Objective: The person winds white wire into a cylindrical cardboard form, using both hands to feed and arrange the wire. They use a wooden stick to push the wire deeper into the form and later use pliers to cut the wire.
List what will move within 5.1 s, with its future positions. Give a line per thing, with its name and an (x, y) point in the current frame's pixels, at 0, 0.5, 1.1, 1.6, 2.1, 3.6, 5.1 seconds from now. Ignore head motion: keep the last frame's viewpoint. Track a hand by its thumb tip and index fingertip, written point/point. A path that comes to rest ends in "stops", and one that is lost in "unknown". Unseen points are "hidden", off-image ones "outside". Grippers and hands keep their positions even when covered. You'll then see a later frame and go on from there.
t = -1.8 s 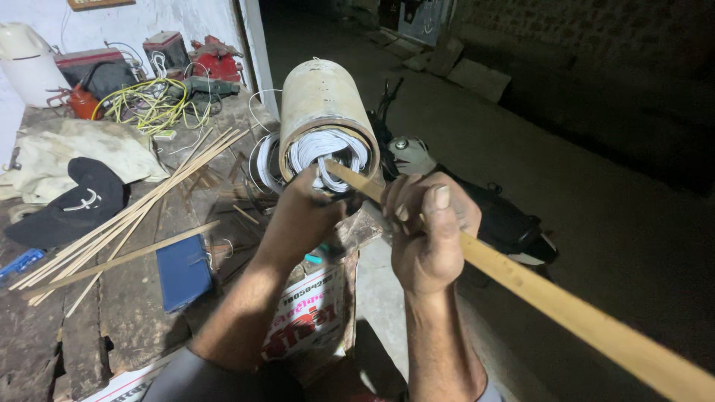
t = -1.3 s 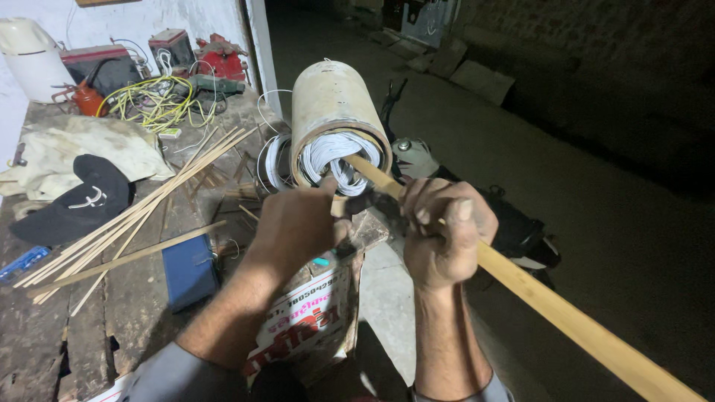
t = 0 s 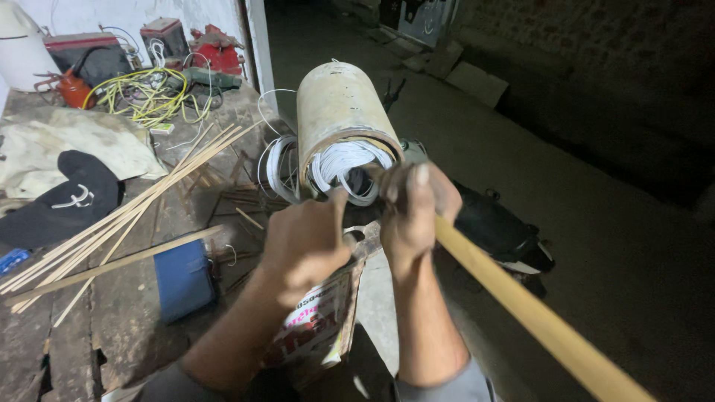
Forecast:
long flat wooden stick: (492, 276) (517, 299) (530, 296) (526, 298) (462, 277) (501, 316) (501, 295)
left hand: (343, 235)/(338, 197) (340, 223)/(337, 212) (334, 219)/(337, 198) (344, 211)/(341, 208) (351, 228)/(344, 211) (349, 220)/(347, 196) (344, 253)/(349, 196)
right hand: (427, 171)/(403, 197) (482, 239)/(443, 257) (469, 220)/(440, 249) (472, 221)/(435, 245) (395, 175)/(380, 196) (475, 268)/(442, 264) (462, 235)/(433, 261)

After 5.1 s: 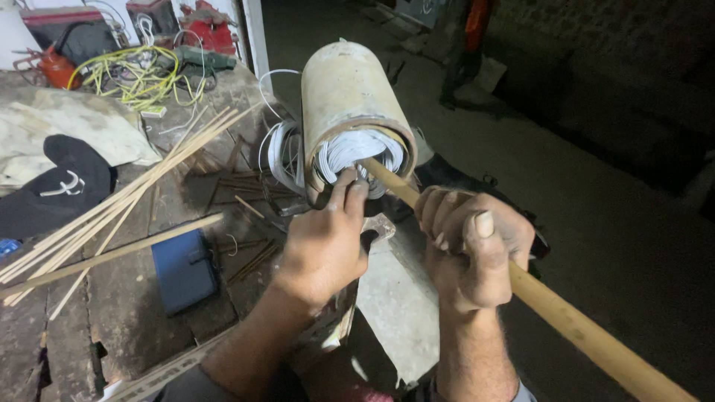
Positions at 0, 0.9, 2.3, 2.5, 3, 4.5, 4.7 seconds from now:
long flat wooden stick: (525, 287) (559, 270) (564, 281) (558, 271) (506, 267) (503, 295) (455, 288)
left hand: (350, 241)/(355, 183) (345, 239)/(355, 180) (354, 227)/(361, 181) (356, 231)/(363, 183) (361, 227)/(368, 188) (338, 255)/(333, 234) (339, 255)/(333, 239)
right hand: (486, 225)/(450, 251) (526, 210)/(480, 244) (574, 236)/(472, 234) (576, 222)/(477, 227) (600, 268)/(480, 256) (455, 194)/(413, 199) (399, 166)/(377, 180)

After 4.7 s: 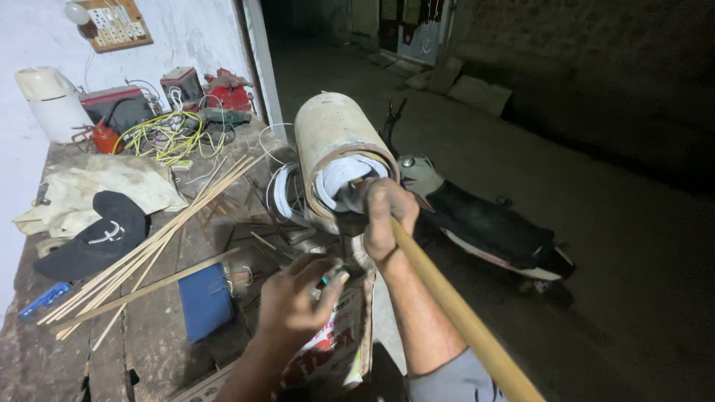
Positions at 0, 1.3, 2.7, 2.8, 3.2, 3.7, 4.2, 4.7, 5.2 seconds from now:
long flat wooden stick: (447, 297) (476, 305) (415, 283) (410, 280) (399, 271) (331, 303) (376, 342) (241, 256) (260, 264)
left hand: (341, 276)/(336, 262) (347, 158)/(377, 133) (337, 202)/(333, 159) (337, 203)/(333, 161) (335, 203)/(331, 161) (340, 199)/(332, 161) (329, 309)/(307, 265) (298, 380)/(280, 359) (301, 288)/(308, 254)
right hand: (383, 190)/(369, 205) outside/(595, 365) (410, 234)/(405, 237) (414, 237)/(407, 237) (401, 233)/(402, 239) (408, 294)/(422, 302) (490, 270)/(487, 255) (260, 279)/(266, 250) (389, 244)/(393, 222)

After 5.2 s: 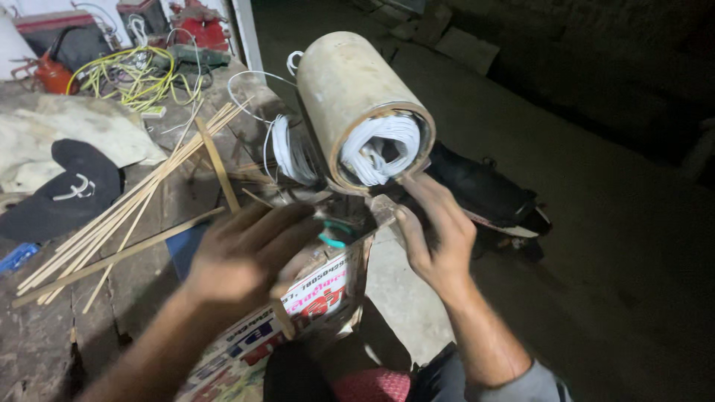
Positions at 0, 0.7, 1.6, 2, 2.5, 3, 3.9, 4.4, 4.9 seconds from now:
beige cylindrical form with white windings: (362, 109) (369, 100) (364, 106) (366, 111) (368, 106) (366, 112) (351, 99) stops
left hand: (305, 255)/(314, 220) (361, 168)/(386, 134) (347, 179)/(353, 153) (355, 159)/(305, 79) (350, 154)/(302, 90) (350, 159)/(308, 99) (332, 166)/(302, 128) (333, 193)/(309, 166) (443, 336)/(450, 311)
right hand: (399, 210)/(405, 185) (377, 185)/(383, 182) (359, 184)/(368, 172) (368, 179)/(368, 170) (366, 182)/(371, 175) (364, 189)/(367, 180) (419, 200)/(431, 192) (499, 255)/(500, 253) (515, 263)/(512, 266)

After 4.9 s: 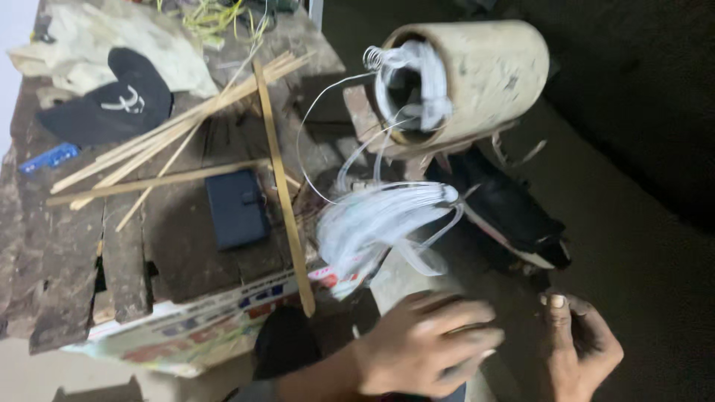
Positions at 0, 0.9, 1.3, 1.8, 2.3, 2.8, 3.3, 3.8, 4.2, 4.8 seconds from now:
teal-handled pliers: (383, 220) (383, 220) (383, 220) (383, 220) (383, 220) (383, 220) (383, 220) (383, 220) (350, 187) (484, 282)
left hand: (478, 359)/(495, 337) (406, 156)/(390, 121) (466, 195)/(449, 157) (422, 157)/(412, 150) (423, 154)/(410, 147) (352, 163)/(349, 147) (348, 225)/(354, 193) (326, 216)/(346, 197) (309, 188)/(318, 162) (400, 246)/(411, 211)
right hand: (556, 300)/(551, 302) (538, 316)/(528, 321) (529, 200)/(539, 194) (443, 207)/(457, 128) (448, 197)/(457, 141) (490, 309)/(512, 299) (375, 363)/(381, 348) (346, 386)/(353, 369) (357, 392)/(360, 369) (425, 272)/(454, 250)

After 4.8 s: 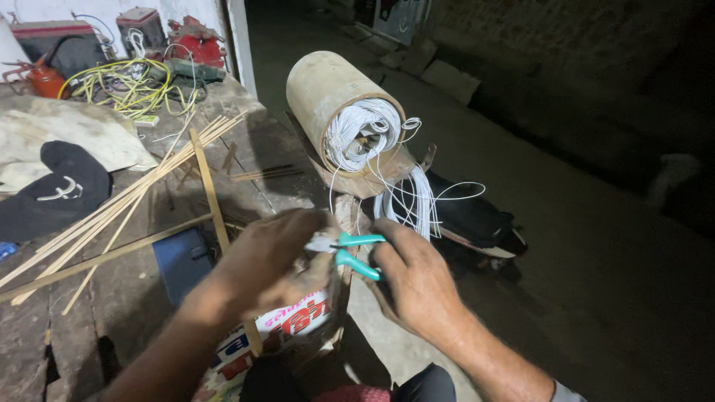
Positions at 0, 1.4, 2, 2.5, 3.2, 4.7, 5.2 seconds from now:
teal-handled pliers: (346, 249) (409, 140) (406, 151) (408, 152) (407, 141) (397, 156) (450, 220)
left hand: (329, 256)/(331, 224) (359, 148)/(368, 82) (368, 151)/(399, 96) (370, 150)/(396, 90) (370, 159)/(398, 78) (375, 151)/(380, 88) (379, 137)/(387, 88)
right hand: (358, 274)/(375, 248) (421, 168)/(435, 160) (423, 172)/(428, 163) (438, 183)/(446, 177) (415, 157)/(429, 150) (406, 181)/(408, 170) (451, 244)/(468, 236)

